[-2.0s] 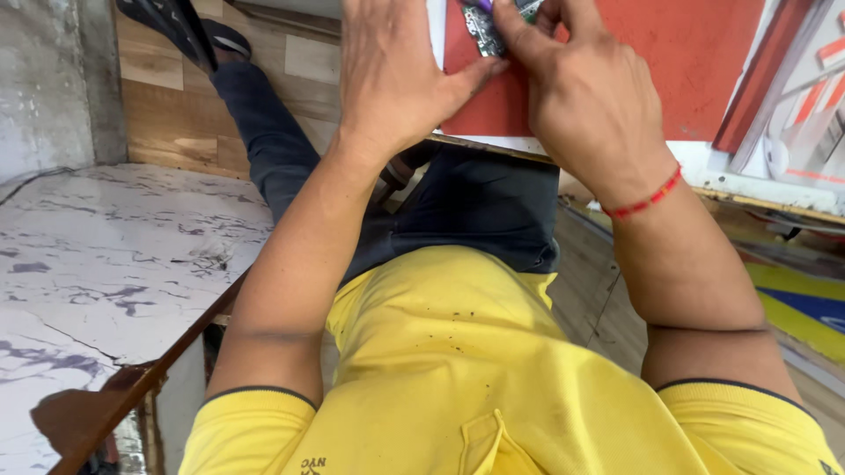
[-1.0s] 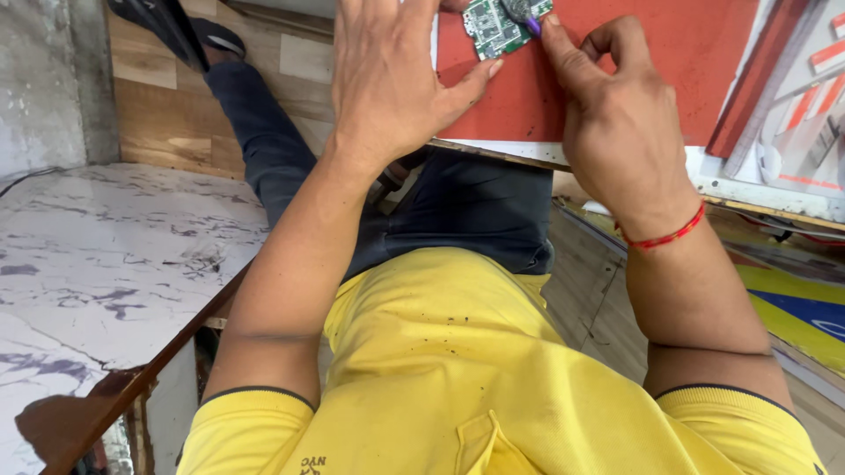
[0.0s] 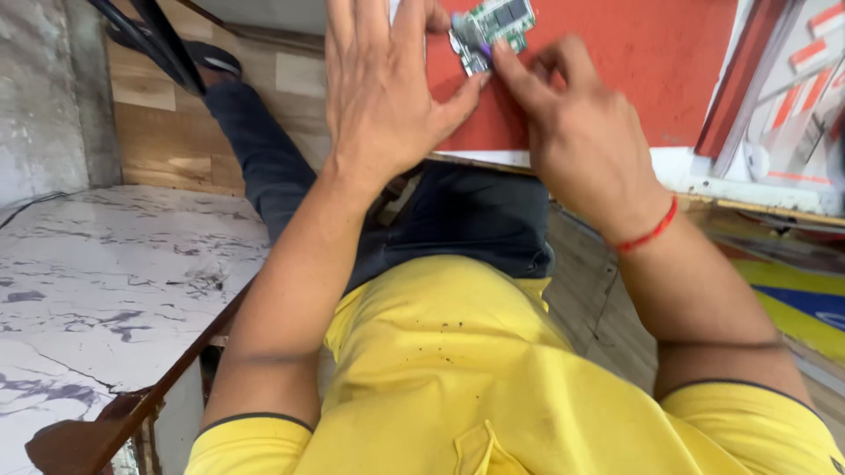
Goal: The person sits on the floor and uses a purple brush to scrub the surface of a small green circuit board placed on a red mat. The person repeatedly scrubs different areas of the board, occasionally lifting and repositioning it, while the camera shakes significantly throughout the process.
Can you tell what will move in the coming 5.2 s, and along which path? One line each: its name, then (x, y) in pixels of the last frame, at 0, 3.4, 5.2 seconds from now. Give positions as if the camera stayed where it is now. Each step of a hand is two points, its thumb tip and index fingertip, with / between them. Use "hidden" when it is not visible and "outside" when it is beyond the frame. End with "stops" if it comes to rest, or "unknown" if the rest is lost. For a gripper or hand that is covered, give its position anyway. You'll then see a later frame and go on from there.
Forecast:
small green circuit board: (492, 29) hidden (446, 55)

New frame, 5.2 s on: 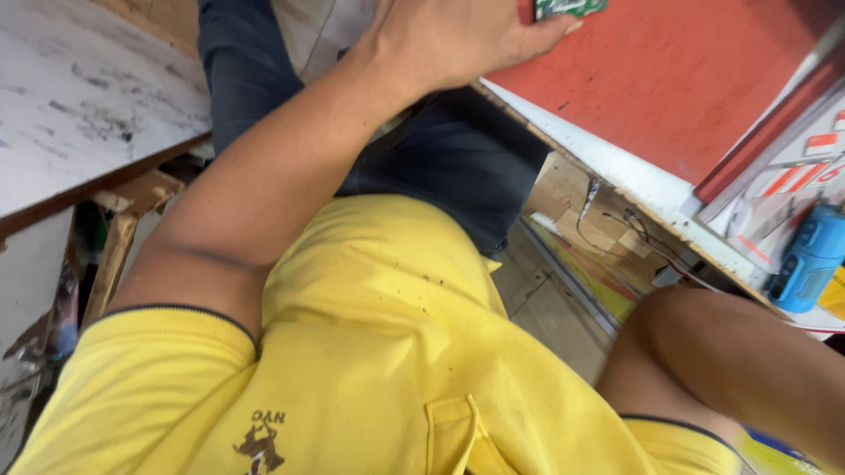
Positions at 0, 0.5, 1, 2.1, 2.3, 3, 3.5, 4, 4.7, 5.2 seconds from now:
small green circuit board: (569, 5) outside outside outside (616, 1) (612, 3) (613, 2) (612, 1) (611, 1) (603, 2)
purple brush: hidden (656, 16) outside outside outside outside (625, 46) (578, 9) (595, 16) (575, 34)

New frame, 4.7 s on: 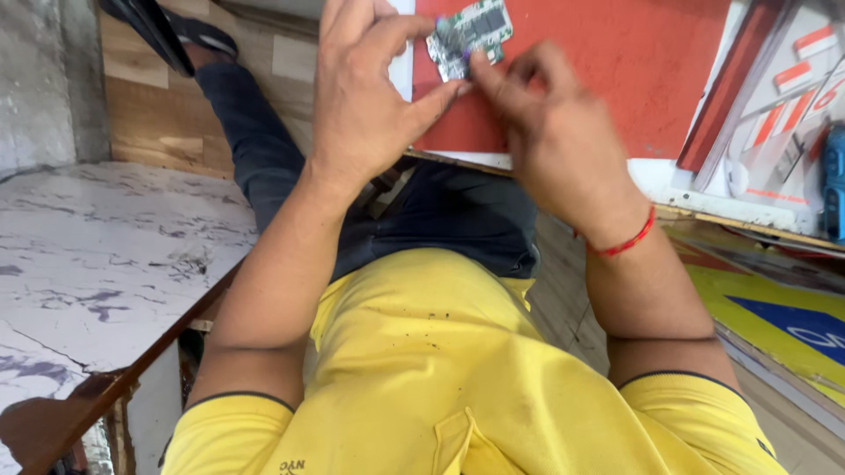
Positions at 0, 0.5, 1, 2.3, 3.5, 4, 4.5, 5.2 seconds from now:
purple brush: (463, 53) (453, 72) (490, 51) (473, 75) (461, 25) (466, 85) (476, 26) (498, 46)
right hand: (532, 102)/(496, 54) (512, 121)/(476, 71) (532, 129)/(495, 78) (530, 113)/(483, 78) (507, 112)/(477, 52) (499, 129)/(477, 78) (506, 90)/(488, 33) (532, 107)/(505, 50)

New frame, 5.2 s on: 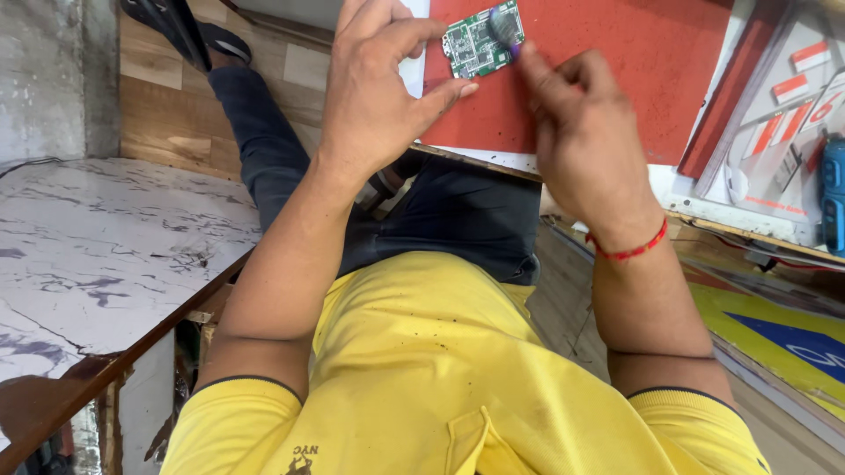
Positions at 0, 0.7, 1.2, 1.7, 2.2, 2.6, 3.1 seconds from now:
purple brush: (512, 46) (474, 51) (490, 53) (489, 64) (517, 32) (527, 29) (520, 20)
right hand: (544, 105)/(519, 50) (534, 99)/(498, 48) (536, 104)/(503, 57) (535, 117)/(501, 71) (544, 95)/(515, 44) (564, 112)/(522, 56) (547, 87)/(518, 36)

